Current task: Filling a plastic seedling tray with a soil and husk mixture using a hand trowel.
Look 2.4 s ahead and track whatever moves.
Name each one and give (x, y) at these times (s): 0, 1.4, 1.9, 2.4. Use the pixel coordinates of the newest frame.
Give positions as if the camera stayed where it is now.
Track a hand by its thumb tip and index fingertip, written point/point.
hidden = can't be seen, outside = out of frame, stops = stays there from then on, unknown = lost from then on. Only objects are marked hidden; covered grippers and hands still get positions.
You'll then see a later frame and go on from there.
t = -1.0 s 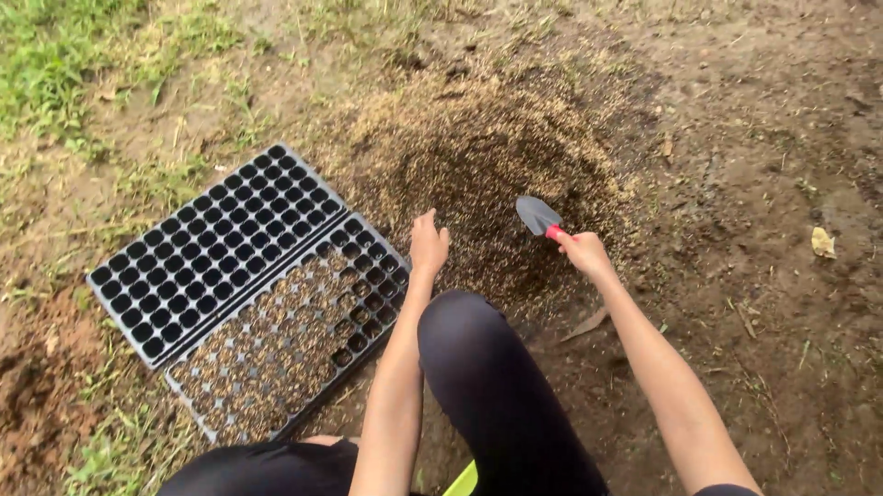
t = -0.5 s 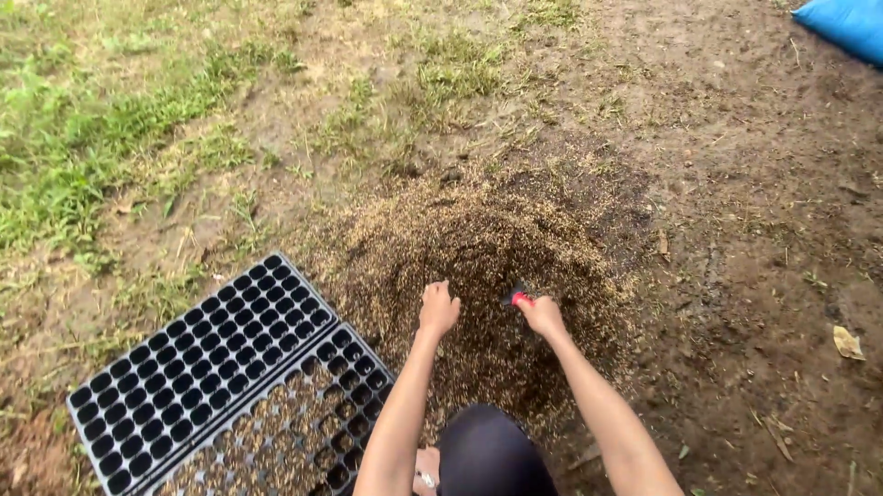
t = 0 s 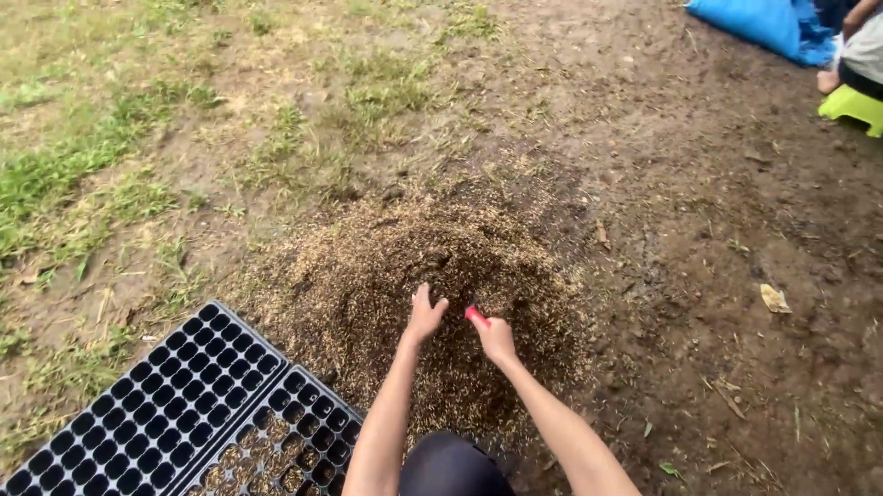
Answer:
hand trowel with red handle: (470, 311) (378, 377) (321, 456) (297, 445)
left hand: (448, 300)/(428, 284) (308, 404)/(310, 390) outside outside
right hand: (469, 320)/(474, 335) (398, 384)/(406, 390) (340, 455)/(351, 446) (314, 436)/(326, 417)

